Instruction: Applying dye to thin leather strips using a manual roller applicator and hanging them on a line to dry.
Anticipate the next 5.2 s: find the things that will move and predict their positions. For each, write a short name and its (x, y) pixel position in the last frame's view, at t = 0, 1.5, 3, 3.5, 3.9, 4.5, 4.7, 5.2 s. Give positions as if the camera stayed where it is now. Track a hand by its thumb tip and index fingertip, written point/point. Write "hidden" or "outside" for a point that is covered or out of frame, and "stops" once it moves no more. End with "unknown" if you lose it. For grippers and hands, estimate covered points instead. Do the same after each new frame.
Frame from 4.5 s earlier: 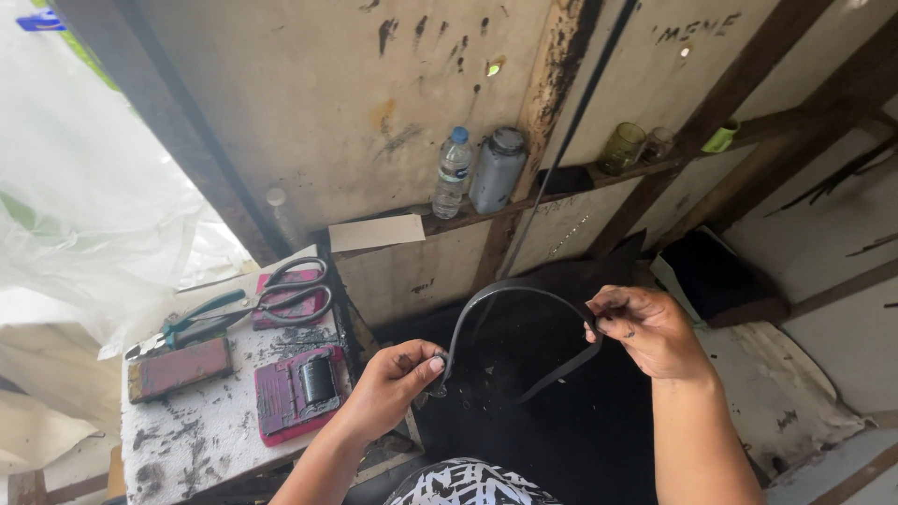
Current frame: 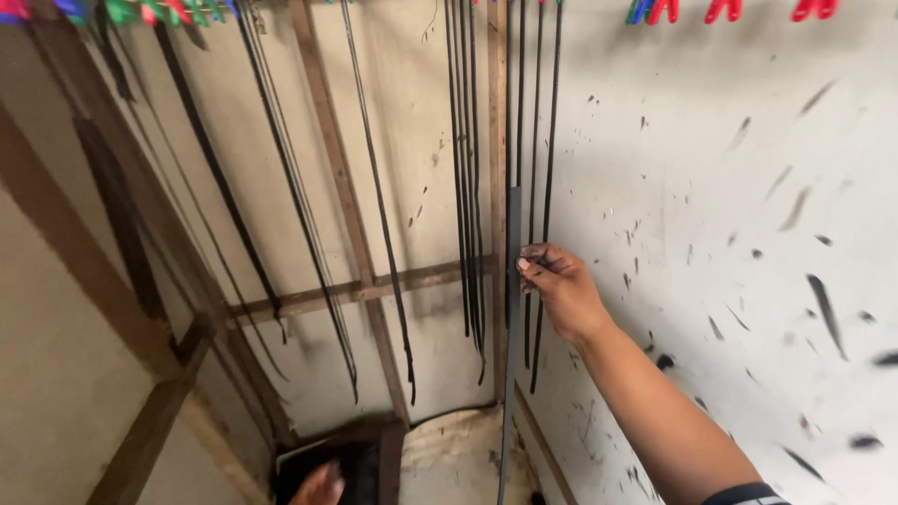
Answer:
black leather strip: (509, 344) (544, 178) (562, 139) (562, 140) (558, 147) (560, 152) (558, 157) (563, 163)
left hand: (340, 472)/(337, 458) outside outside outside outside outside outside outside
right hand: (523, 261)/(523, 263) (559, 132)/(560, 124) (571, 66)/(571, 60) (572, 70)/(569, 63) (595, 104)/(564, 116) (588, 170)/(555, 186) (589, 182)/(554, 197) (588, 196)/(555, 209)

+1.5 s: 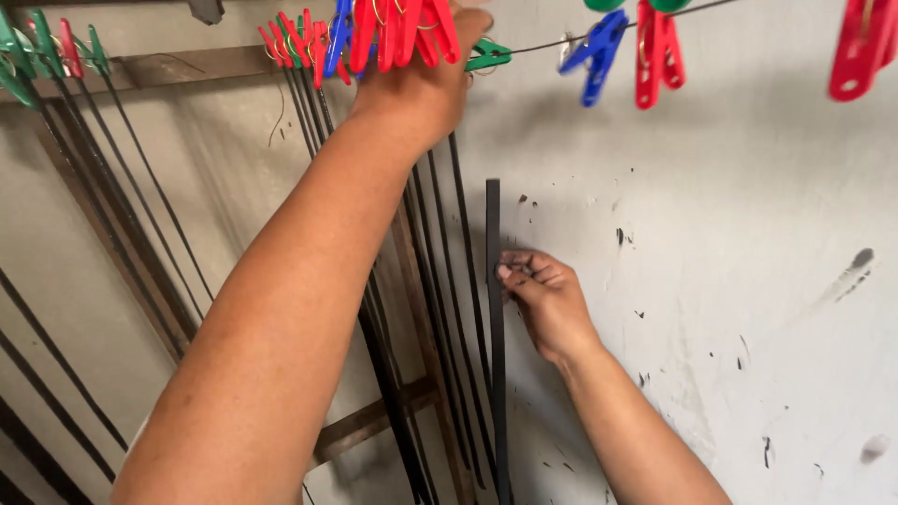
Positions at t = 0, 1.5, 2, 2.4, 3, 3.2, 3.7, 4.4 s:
black leather strip: (498, 344) (513, 287) (512, 286) (506, 293) (506, 292) (505, 296) stops
green clothespin: (487, 56) hidden (499, 63) (478, 58) (474, 59) (472, 63) (472, 71) (473, 74)
left hand: (434, 78)/(466, 52) (430, 22)/(460, 41) (500, 37)/(491, 24) (476, 37)/(451, 51) (463, 32)/(447, 43) (461, 34)/(446, 48) (438, 61)/(438, 75) (438, 66)/(437, 87)
right hand: (503, 272)/(501, 259) (502, 183)/(500, 174) (503, 187)/(497, 177) (545, 226)/(504, 245) (556, 316)/(511, 339) (560, 332)/(511, 352) (560, 346)/(515, 364) (552, 350)/(509, 372)

